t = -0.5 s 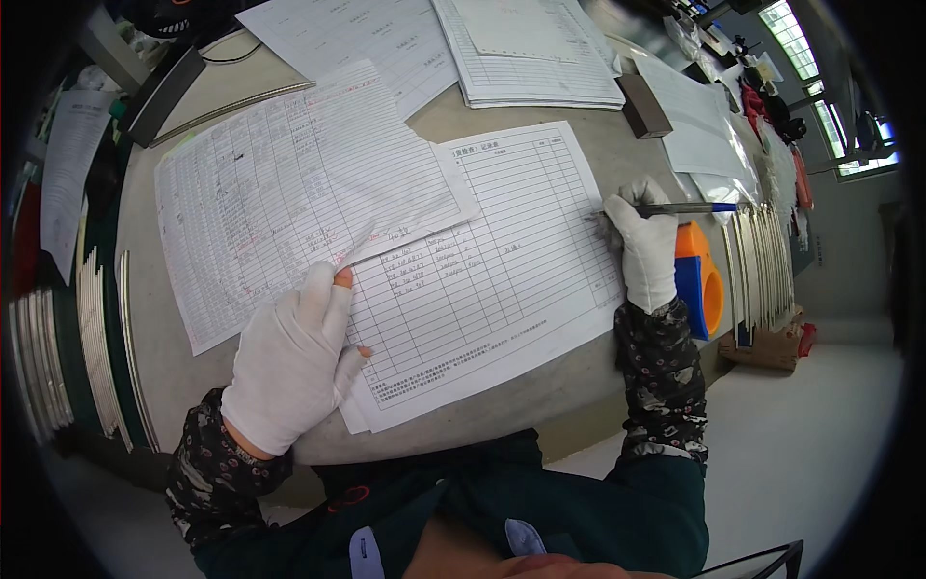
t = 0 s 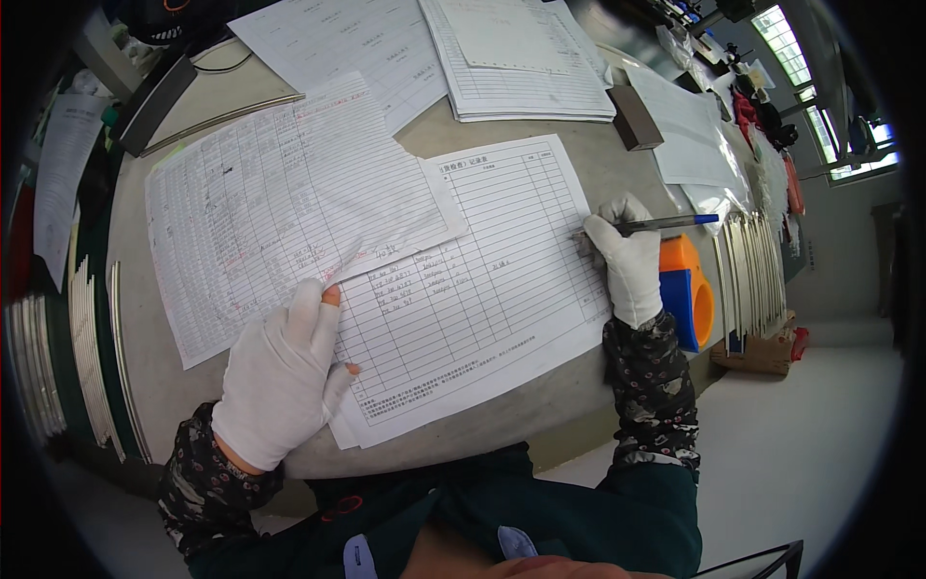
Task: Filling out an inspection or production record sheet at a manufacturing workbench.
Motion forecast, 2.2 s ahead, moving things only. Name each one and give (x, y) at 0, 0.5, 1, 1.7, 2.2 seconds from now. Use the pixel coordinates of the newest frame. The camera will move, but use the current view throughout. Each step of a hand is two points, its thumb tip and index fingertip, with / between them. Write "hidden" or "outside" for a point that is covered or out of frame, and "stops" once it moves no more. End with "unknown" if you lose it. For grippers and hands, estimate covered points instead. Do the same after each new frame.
right hand: (589, 219)/(603, 228) (575, 224)/(593, 234) stops

